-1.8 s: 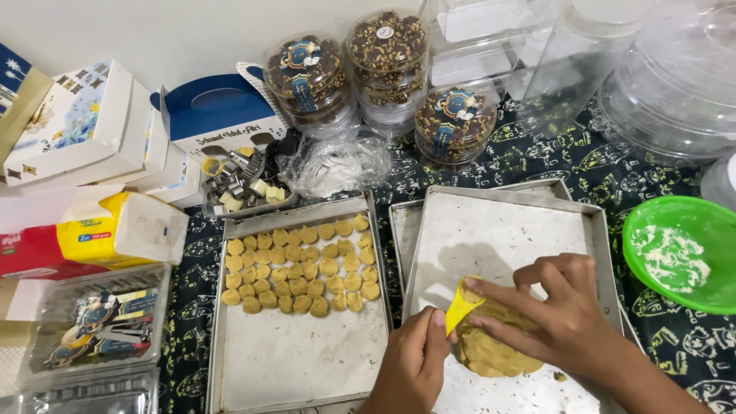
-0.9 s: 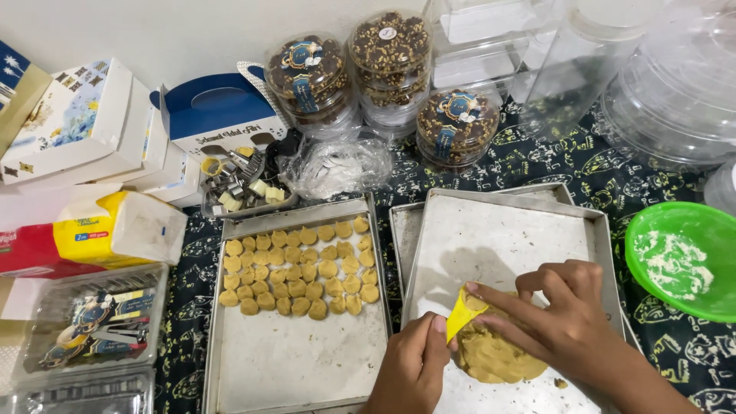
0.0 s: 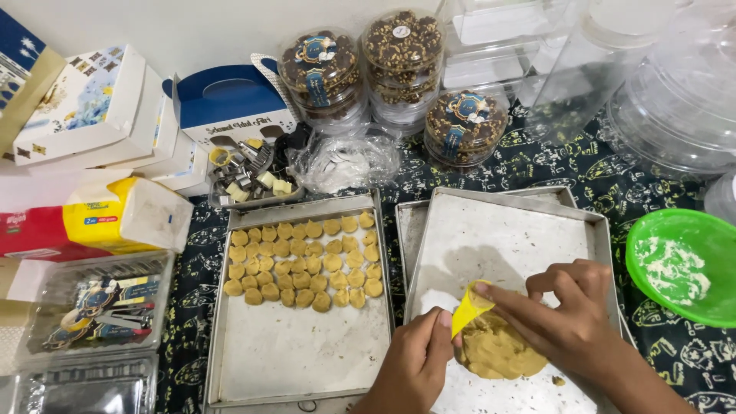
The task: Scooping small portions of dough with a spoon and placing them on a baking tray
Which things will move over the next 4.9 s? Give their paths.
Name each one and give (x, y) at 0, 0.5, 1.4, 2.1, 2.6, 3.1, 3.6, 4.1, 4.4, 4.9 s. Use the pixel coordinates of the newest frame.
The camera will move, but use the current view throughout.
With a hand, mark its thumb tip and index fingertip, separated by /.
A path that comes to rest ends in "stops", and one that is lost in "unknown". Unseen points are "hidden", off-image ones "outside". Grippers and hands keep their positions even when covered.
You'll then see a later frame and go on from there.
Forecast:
yellow plastic measuring spoon: (467, 309) (467, 310) (467, 313) (465, 309) (471, 314) (484, 323) (467, 334) (465, 333) stops
small round dough piece: (480, 296) (481, 299) (480, 301) (477, 298) (488, 301) (367, 264) (241, 284) (227, 308) stops
left hand: (449, 317)/(454, 347) (450, 319)/(452, 345) (448, 323)/(455, 348) (451, 325)/(455, 344) (456, 328)/(457, 349) (463, 338)/(458, 352) (460, 336)/(459, 341) (457, 356)/(460, 330) (450, 355)/(458, 328) (451, 333)/(449, 346)
right hand: (498, 308)/(485, 285) (503, 303)/(487, 286) (496, 313)/(483, 286) (477, 328)/(467, 294) (493, 320)/(478, 301) (380, 271)/(366, 259) (247, 279)/(247, 281) (230, 296)/(241, 298) (229, 290)/(226, 304) (379, 302)/(375, 277)

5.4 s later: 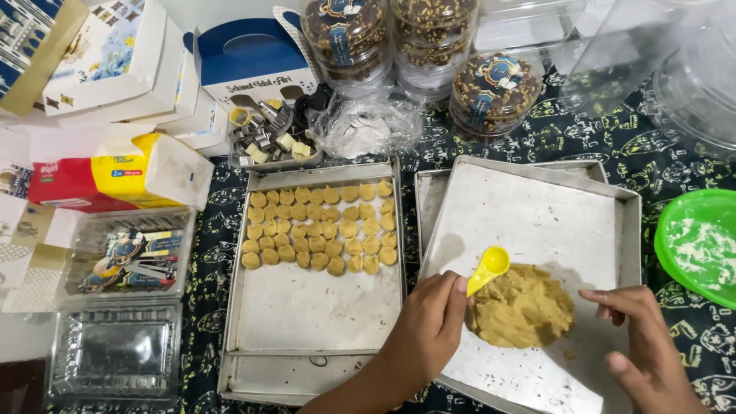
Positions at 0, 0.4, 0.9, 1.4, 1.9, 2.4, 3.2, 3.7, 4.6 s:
yellow plastic measuring spoon: (484, 273) (477, 269) (468, 262) (460, 256) (464, 254) (463, 266) (458, 270) stops
square metal baking tray: (535, 282) (528, 277) (514, 269) (509, 264) stops
left hand: (466, 285)/(462, 310) (456, 283)/(459, 311) (447, 280)/(457, 306) (440, 269)/(451, 300) (448, 271)/(453, 293) (449, 278)/(454, 282) (455, 295)/(452, 291) (456, 289)/(451, 287) (459, 287)/(455, 282)
right hand: (613, 344)/(589, 292) (585, 310)/(572, 268) (615, 263)/(593, 237) (520, 245)/(504, 235) (526, 233)/(514, 227) (520, 239)/(512, 233) (519, 242)/(511, 232) (518, 244)/(508, 235) (507, 315)/(486, 274)

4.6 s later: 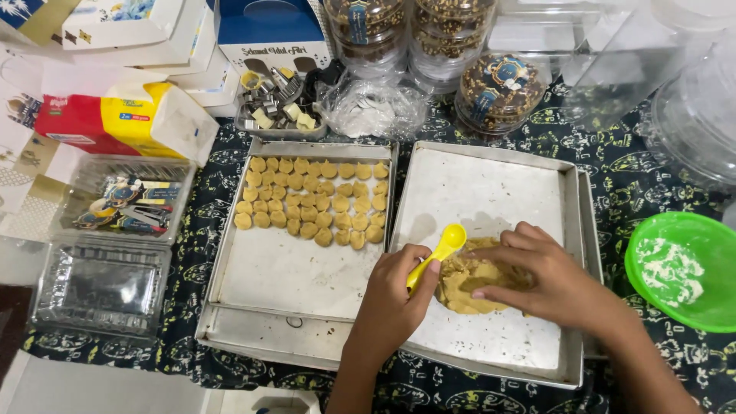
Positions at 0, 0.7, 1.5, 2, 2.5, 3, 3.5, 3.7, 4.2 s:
small round dough piece: hidden hidden (512, 281) (703, 263) (656, 264) (657, 235) (486, 241) (468, 241) (459, 240)
left hand: (436, 266)/(434, 263) (437, 264)/(435, 259) (435, 264)/(434, 264) (442, 268)/(438, 268) (442, 270)/(439, 270) (442, 272)/(439, 269) (446, 272)/(441, 274) stops
right hand: (478, 300)/(464, 260) (460, 293)/(463, 269) (504, 304)/(495, 282) (710, 265)/(706, 263) (663, 270)/(667, 260) (673, 242)/(665, 229) (507, 243)/(483, 241) (479, 249)/(464, 235) (475, 253)/(460, 237)

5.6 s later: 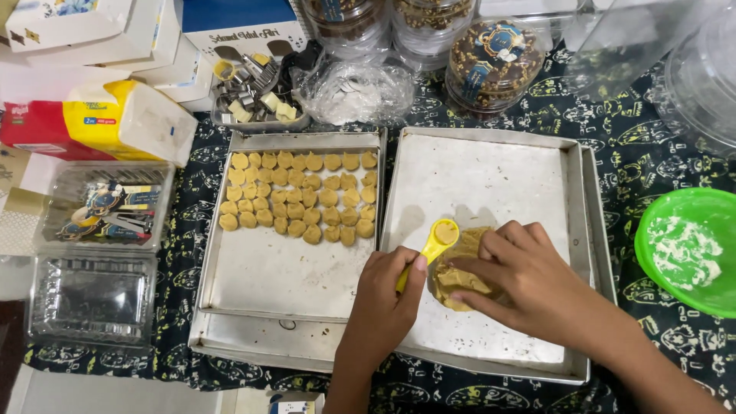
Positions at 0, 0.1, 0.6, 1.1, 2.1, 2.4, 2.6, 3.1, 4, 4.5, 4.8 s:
small round dough piece: (445, 233) (446, 233) (448, 235) (451, 238) (455, 245) (456, 245) (454, 245) (451, 242) (447, 242) (450, 244) (454, 245)
right hand: (457, 302)/(450, 261) (458, 294)/(452, 262) (452, 291)/(461, 271) (483, 268)/(476, 232) (466, 263)/(462, 243) (468, 262)/(467, 242) (470, 259)/(468, 244) (473, 251)/(471, 236) (458, 259)/(447, 247) (465, 261)/(454, 246) (459, 268)/(461, 242)

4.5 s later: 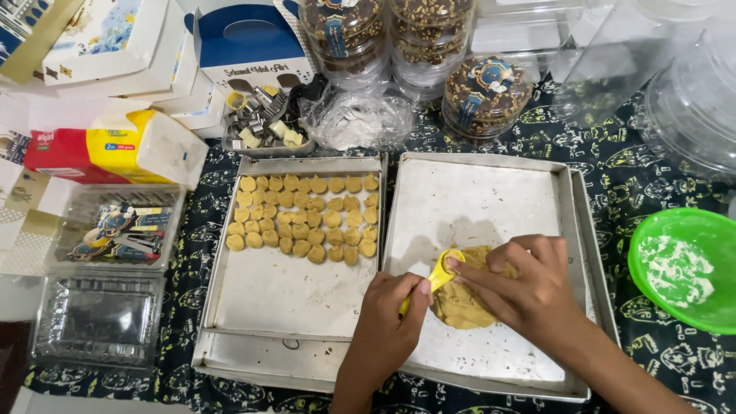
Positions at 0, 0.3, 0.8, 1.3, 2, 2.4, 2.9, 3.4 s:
right hand: (467, 279)/(455, 264) (461, 286)/(462, 260) (460, 283)/(457, 246) (454, 293)/(448, 261) (472, 286)/(459, 274) (469, 286)/(455, 271) (467, 282)/(471, 264) (468, 284)/(461, 267)

